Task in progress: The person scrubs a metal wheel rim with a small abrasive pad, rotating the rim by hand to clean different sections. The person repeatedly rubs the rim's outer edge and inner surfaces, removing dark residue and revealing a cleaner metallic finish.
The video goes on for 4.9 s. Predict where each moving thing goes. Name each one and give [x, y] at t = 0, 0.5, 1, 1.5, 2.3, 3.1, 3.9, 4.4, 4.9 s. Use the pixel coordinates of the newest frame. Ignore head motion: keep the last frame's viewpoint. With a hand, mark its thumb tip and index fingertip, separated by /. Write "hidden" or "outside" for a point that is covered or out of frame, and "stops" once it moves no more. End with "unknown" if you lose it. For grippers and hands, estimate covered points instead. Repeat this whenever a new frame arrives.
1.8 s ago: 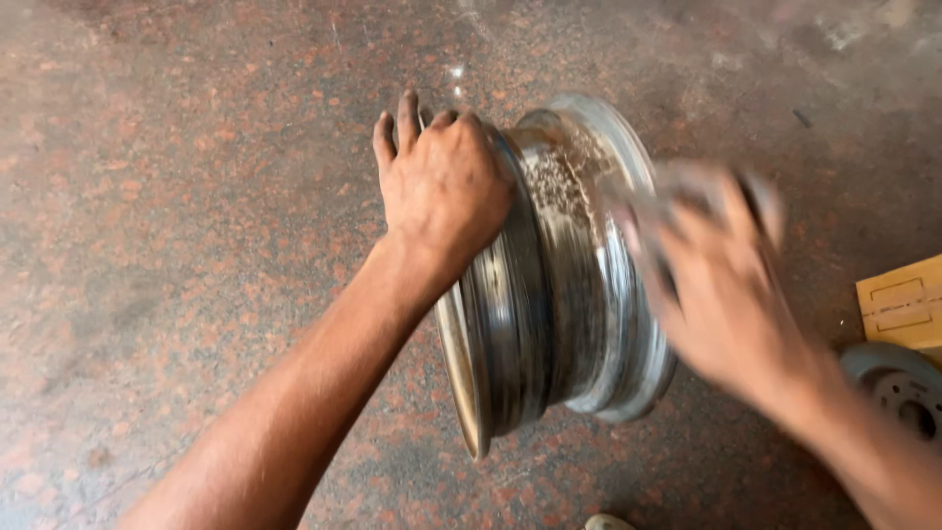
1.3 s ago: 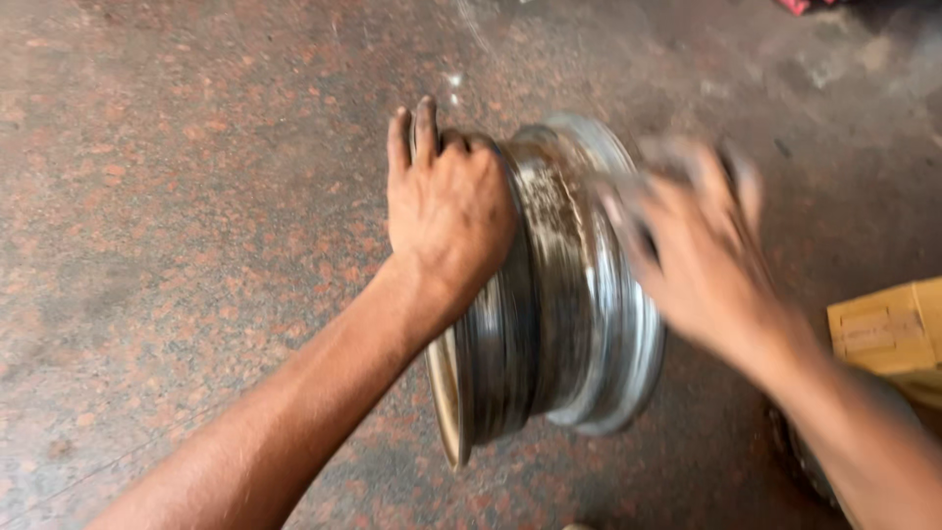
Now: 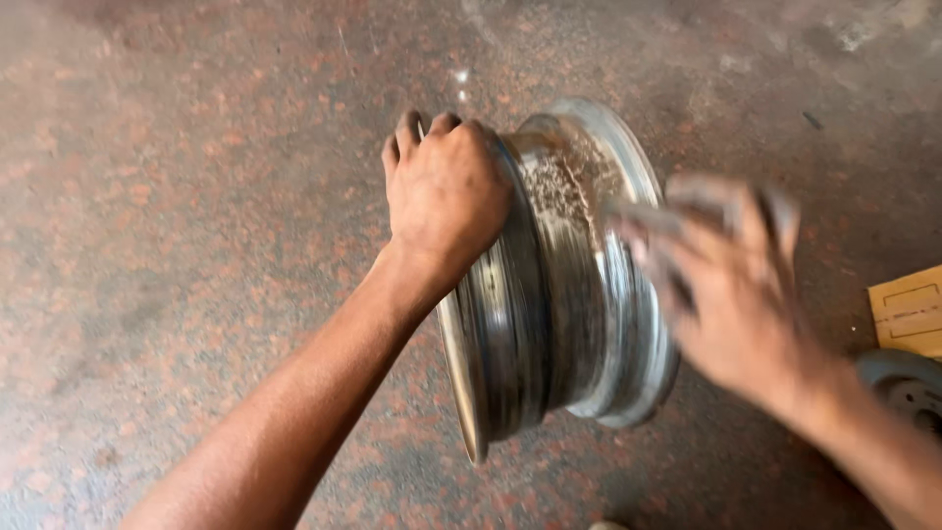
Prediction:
metal wheel rim: [548, 280] [548, 277] [530, 266] [526, 269] [541, 269] [530, 261] [549, 267] [560, 270] [563, 270]
small reddish abrasive pad: [627, 231] [584, 143] [611, 185] [606, 167] [621, 182] [622, 191] [624, 193] [621, 183] [625, 216]
left hand: [477, 162]/[473, 152] [485, 157]/[478, 142] [481, 158]/[479, 147] [485, 162]/[483, 135] [499, 174]/[460, 111] [482, 169]/[457, 152] [488, 168]/[473, 142] [497, 177]/[478, 151] [485, 155]/[465, 142]
right hand: [632, 254]/[615, 212] [617, 181]/[583, 149] [623, 219]/[631, 211] [593, 183]/[610, 137] [613, 182]/[623, 143] [597, 198]/[624, 178] [613, 185]/[637, 168] [602, 199]/[635, 183] [613, 203]/[635, 176]

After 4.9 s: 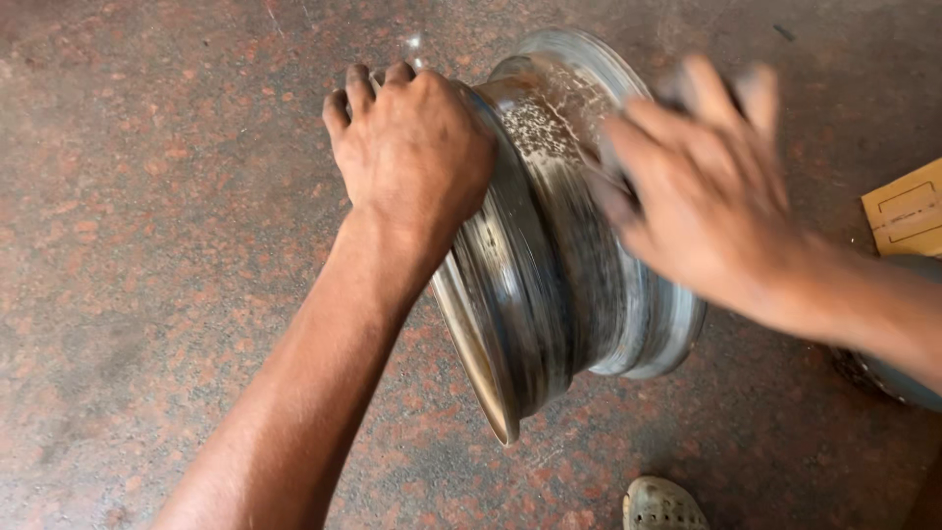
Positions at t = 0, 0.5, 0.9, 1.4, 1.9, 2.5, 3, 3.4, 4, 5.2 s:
metal wheel rim: [552, 236] [541, 232] [548, 223] [540, 227] [544, 221] [550, 219] [539, 225] [537, 220] [532, 226] [533, 231]
small reddish abrasive pad: [612, 165] [576, 98] [593, 113] [598, 134] [601, 136] [582, 107] [594, 125] [574, 96] [569, 95] [621, 130]
left hand: [446, 119]/[421, 108] [446, 117]/[423, 111] [444, 124]/[423, 102] [447, 133]/[422, 88] [440, 108]/[423, 101] [440, 120]/[421, 113] [443, 120]/[421, 99] [437, 107]/[428, 113] [431, 133]/[427, 131] [415, 110]/[412, 121]
right hand: [597, 153]/[617, 119] [570, 121]/[587, 79] [585, 122]/[602, 89] [579, 152]/[594, 120] [602, 147]/[615, 113] [603, 118]/[598, 74] [587, 146]/[604, 120] [578, 111]/[598, 81] [573, 122]/[600, 87] [598, 138]/[630, 128]

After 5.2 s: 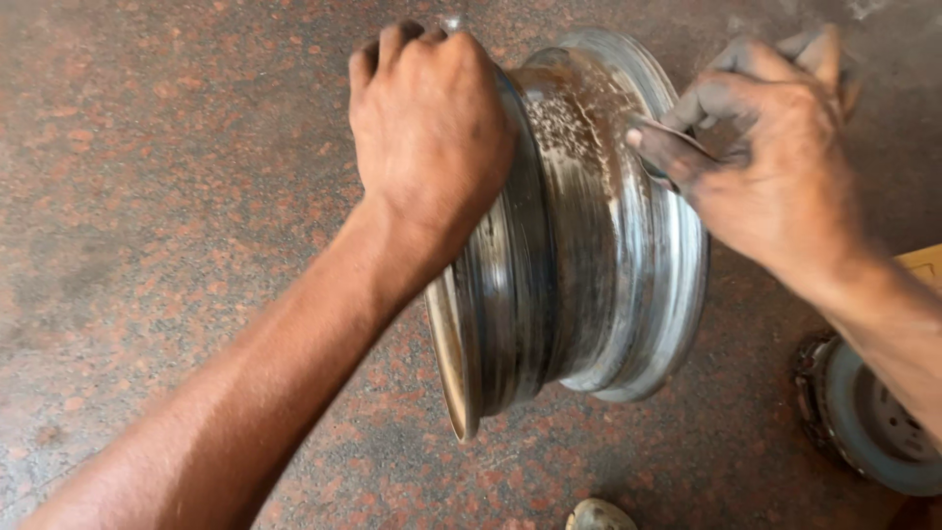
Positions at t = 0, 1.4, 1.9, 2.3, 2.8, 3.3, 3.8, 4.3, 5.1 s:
small reddish abrasive pad: [670, 147] [663, 195] [643, 128] [665, 202] [630, 97] [654, 120] [615, 154] hidden hidden
left hand: [462, 90]/[456, 102] [476, 100]/[466, 91] [471, 103]/[476, 118] [461, 83]/[455, 104] [475, 71]/[463, 97] [472, 95]/[459, 100] [474, 77]/[468, 95] [490, 103]/[473, 105] [483, 114]/[471, 100]
right hand: [645, 152]/[680, 147] [668, 225]/[650, 189] [672, 207]/[643, 155] [680, 232]/[665, 182] [672, 173]/[655, 133] [658, 180]/[640, 148] [623, 210]/[611, 174] [594, 179]/[598, 138] [616, 227]/[639, 157]

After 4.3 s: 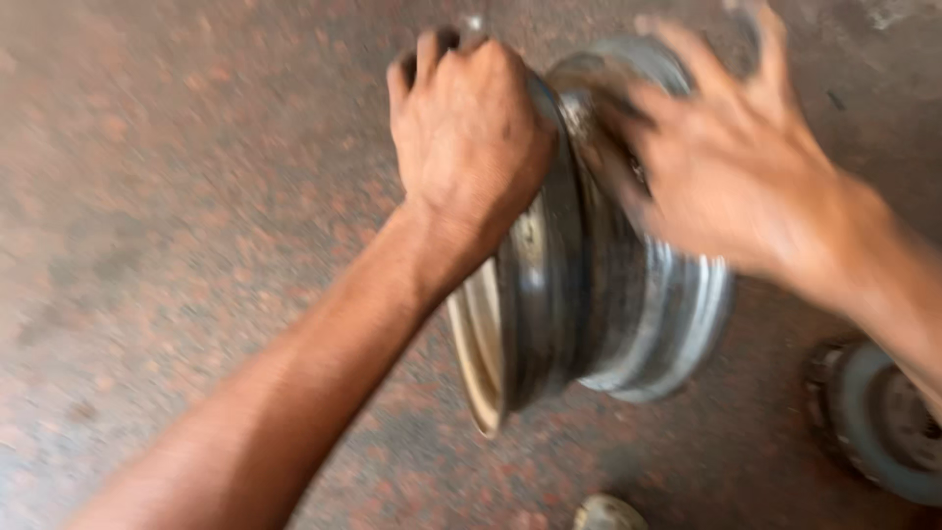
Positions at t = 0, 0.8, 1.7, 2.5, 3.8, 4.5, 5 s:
left hand: [519, 98]/[502, 100] [511, 108]/[500, 95] [515, 106]/[507, 113] [502, 88]/[497, 100] [505, 78]/[508, 81] [518, 96]/[530, 85] [491, 91]/[504, 83]
right hand: [614, 179]/[618, 141] [633, 227]/[658, 161] [651, 221]/[670, 186] [662, 221]/[659, 195] [659, 198]/[647, 140] [657, 209]/[660, 158] [641, 181]/[649, 149]

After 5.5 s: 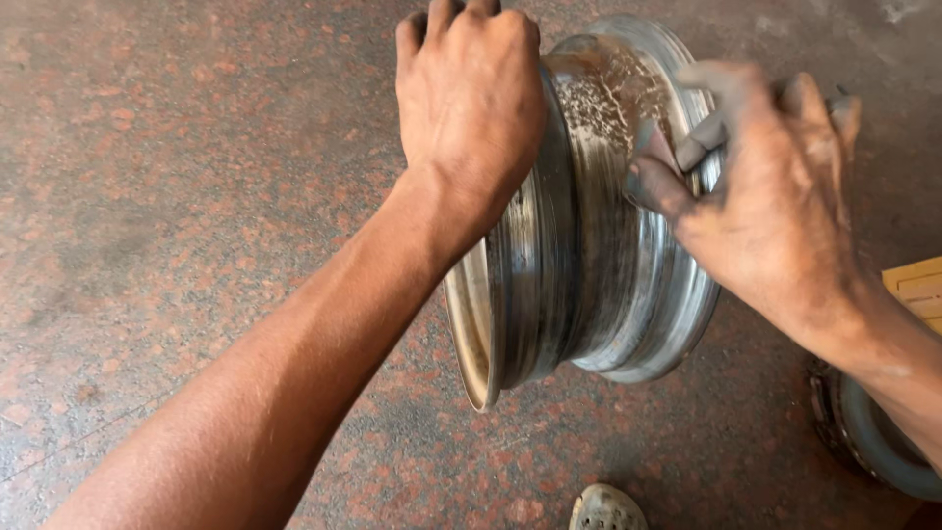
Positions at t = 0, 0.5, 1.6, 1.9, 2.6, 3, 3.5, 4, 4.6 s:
small reddish abrasive pad: [656, 147] [668, 165] [620, 90] [629, 93] [702, 133] [681, 159] [678, 137] [662, 98] [661, 114]
left hand: [499, 75]/[508, 70] [493, 78]/[516, 62] [493, 71]/[500, 72] [491, 86]/[511, 54] [500, 52]/[499, 46] [502, 50]/[503, 41] [504, 56]/[507, 45] [497, 59]/[493, 51] [523, 62]/[503, 53]
right hand: [646, 166]/[665, 151] [653, 151]/[689, 124] [644, 126]/[659, 79] [647, 126]/[660, 52] [672, 147]/[694, 122] [681, 209]/[698, 169] [675, 171]/[674, 126] [676, 139]/[671, 115] [678, 165]/[665, 124]

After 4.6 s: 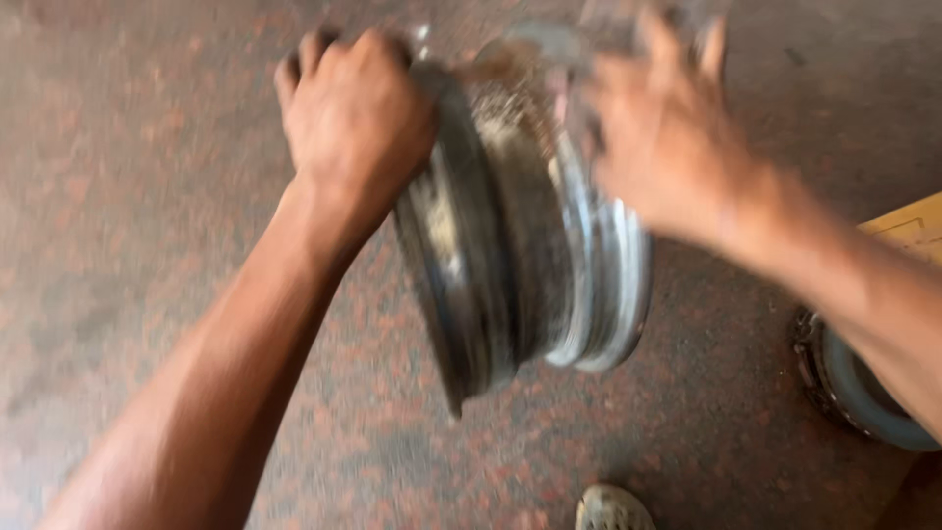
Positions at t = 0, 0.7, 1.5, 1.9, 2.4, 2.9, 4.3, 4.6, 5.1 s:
small reddish abrasive pad: [564, 103] [560, 122] [546, 95] [570, 117] [552, 81] [527, 46] [584, 175] [570, 137] [647, 175]
left hand: [417, 71]/[400, 64] [406, 69]/[382, 109] [390, 88]/[388, 102] [430, 79]/[419, 86] [407, 116]/[422, 87] [415, 101]/[403, 75] [400, 66]/[387, 78] [397, 66]/[389, 86] [397, 61]/[382, 78]
right hand: [588, 151]/[570, 113] [610, 155]/[587, 133] [605, 146]/[618, 146] [613, 138]/[613, 139] [632, 131]/[580, 103] [611, 114]/[598, 98] [604, 207]/[589, 162] [601, 177]/[579, 136] [654, 233]/[623, 208]

